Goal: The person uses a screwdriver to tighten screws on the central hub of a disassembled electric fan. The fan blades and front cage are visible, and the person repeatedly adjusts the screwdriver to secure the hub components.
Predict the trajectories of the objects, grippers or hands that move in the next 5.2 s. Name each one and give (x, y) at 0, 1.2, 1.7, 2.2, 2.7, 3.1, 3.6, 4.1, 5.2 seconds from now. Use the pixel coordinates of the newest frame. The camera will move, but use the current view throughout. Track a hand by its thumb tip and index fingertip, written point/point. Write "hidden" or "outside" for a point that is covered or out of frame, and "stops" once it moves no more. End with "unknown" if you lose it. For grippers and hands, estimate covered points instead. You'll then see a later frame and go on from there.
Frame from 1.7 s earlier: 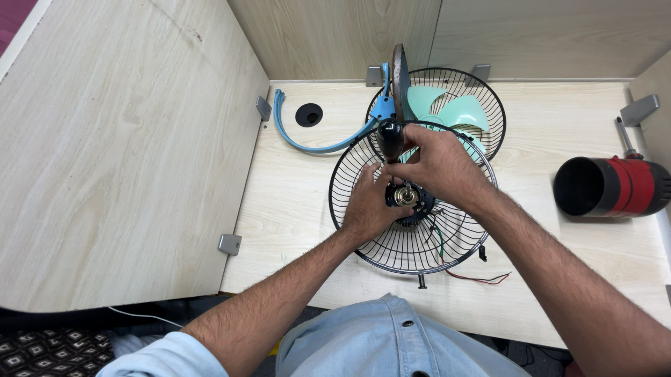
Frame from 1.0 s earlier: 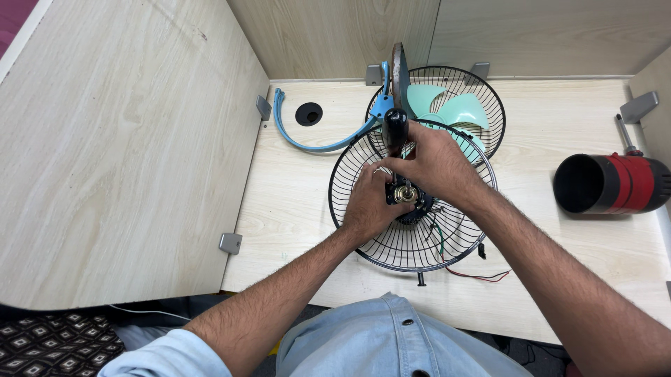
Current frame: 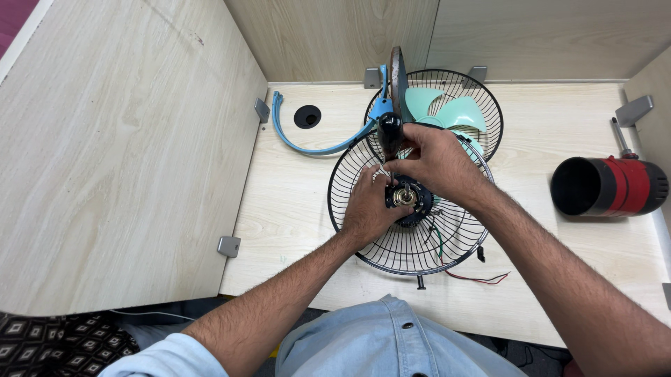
black-handled screwdriver: (391, 146) (411, 147) (410, 147) (408, 147) (407, 147) (405, 147) (403, 158) (403, 146) (387, 158)
right hand: (392, 166)/(398, 154) (406, 170)/(402, 156) (404, 169)/(401, 154) (404, 169)/(401, 155) (401, 171)/(399, 155) (401, 172)/(400, 156) (391, 177)/(403, 163) (396, 168)/(393, 149) (395, 179)/(389, 170)

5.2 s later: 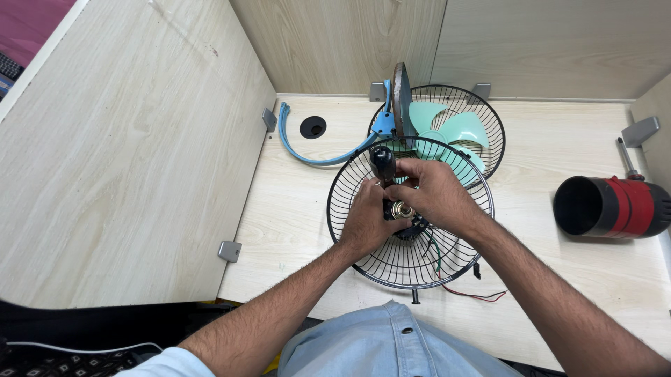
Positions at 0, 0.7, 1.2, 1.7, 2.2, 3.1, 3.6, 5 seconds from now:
black-handled screwdriver: (386, 172) (396, 165) (400, 159) (384, 168) (386, 166) (385, 173) (401, 163) (388, 160)
left hand: (409, 224)/(388, 194) (409, 225)/(385, 193) (410, 218)/(390, 199) (397, 208)/(385, 205) (396, 207)/(385, 206) (395, 202)/(384, 203) (397, 202)/(391, 194) (394, 193)/(389, 199)
right hand: (393, 193)/(387, 183) (389, 187)/(390, 171) (391, 180)/(390, 168) (382, 191)/(392, 177) (385, 190)/(383, 177) (384, 192)/(380, 177) (383, 183)/(401, 177) (385, 183)/(399, 167)

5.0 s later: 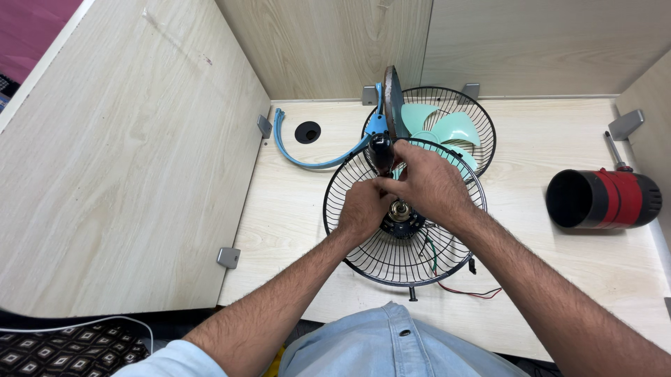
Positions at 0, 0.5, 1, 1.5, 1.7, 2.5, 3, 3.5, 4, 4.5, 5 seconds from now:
black-handled screwdriver: (384, 162) (392, 168) (405, 157) (388, 161) (396, 161) (452, 171) (438, 161) (427, 161) (409, 164) (411, 164) (419, 163)
left hand: (391, 195)/(387, 201) (392, 198)/(387, 201) (391, 218)/(385, 199) (396, 223)/(385, 196) (396, 222)/(385, 196) (418, 229)/(410, 206) (417, 226)/(411, 216) stops
right hand: (382, 185)/(395, 169) (385, 188)/(383, 174) (386, 176)/(390, 166) (390, 180)/(391, 167) (391, 180)/(395, 169) (441, 181)/(437, 182) (422, 172)/(432, 164) (414, 176)/(423, 166) (407, 189)/(408, 172) (407, 189)/(402, 173) (407, 187)/(413, 179)

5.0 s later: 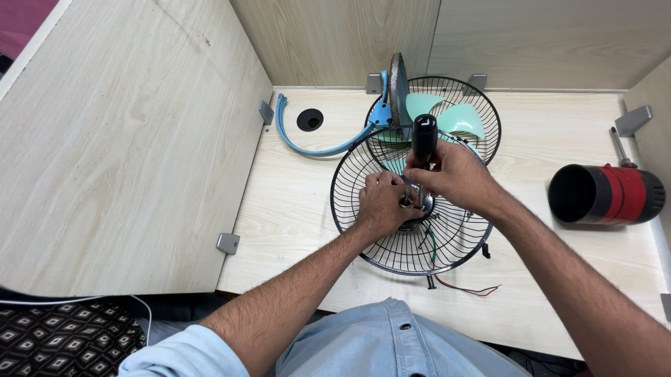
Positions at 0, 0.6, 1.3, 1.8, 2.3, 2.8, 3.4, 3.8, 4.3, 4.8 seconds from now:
black-handled screwdriver: (424, 150) (431, 153) (429, 156) (432, 159) (428, 158) (436, 160) (437, 160) (431, 159) (428, 159) (422, 158)
left hand: (421, 219)/(412, 208) (421, 219)/(411, 207) (421, 218)/(414, 208) (422, 219)/(414, 208) (414, 222)/(410, 200) (423, 229)/(410, 197) (424, 225)/(409, 193) stops
right hand: (410, 174)/(416, 167) (414, 175)/(415, 165) (426, 181)/(417, 170) (418, 183)/(419, 176) (423, 183)/(420, 174) (417, 182)/(424, 174) (421, 183)/(438, 170) (425, 184)/(417, 173) (412, 181)/(418, 171) (415, 184)/(423, 169)

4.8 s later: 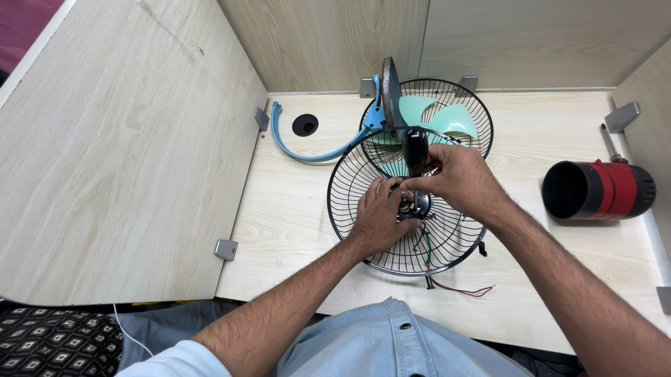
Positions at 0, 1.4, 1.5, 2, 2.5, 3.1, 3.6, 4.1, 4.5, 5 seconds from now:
black-handled screwdriver: (415, 160) (427, 166) (427, 167) (429, 165) (436, 173) (447, 179) (457, 180) (449, 176) (449, 175) (443, 190)
left hand: (419, 227)/(403, 191) (417, 232)/(396, 176) (417, 235)/(389, 171) (415, 237)/(397, 173) (421, 230)/(412, 182) (422, 231)/(413, 183) (419, 232)/(385, 173) (420, 230)/(395, 177) (421, 227)/(401, 180) (421, 226)/(401, 179)
right hand: (409, 187)/(417, 172) (425, 190)/(419, 180) (424, 190)/(418, 180) (427, 191)/(424, 179) (431, 198)/(429, 183) (434, 205)/(426, 191) (445, 204)/(436, 191) (438, 202)/(434, 187) (421, 195)/(427, 182) (428, 211)/(423, 198)

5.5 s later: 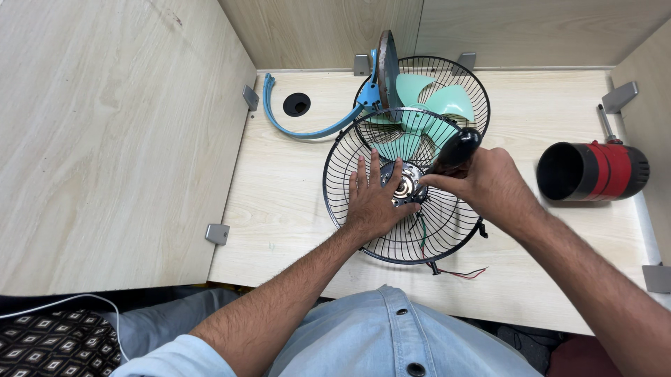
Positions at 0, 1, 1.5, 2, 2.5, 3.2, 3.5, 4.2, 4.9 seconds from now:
black-handled screwdriver: (450, 157) (449, 160) (440, 153) (428, 157) (432, 161) (434, 158) (434, 158) (434, 164) (438, 166)
right hand: (432, 187)/(447, 178) (422, 182)/(428, 169) (429, 181)/(424, 165) (419, 181)/(420, 167) (427, 184)/(425, 174) (429, 184)/(428, 169) (429, 184)/(427, 170) (428, 189)/(425, 177) (430, 188)/(429, 177)

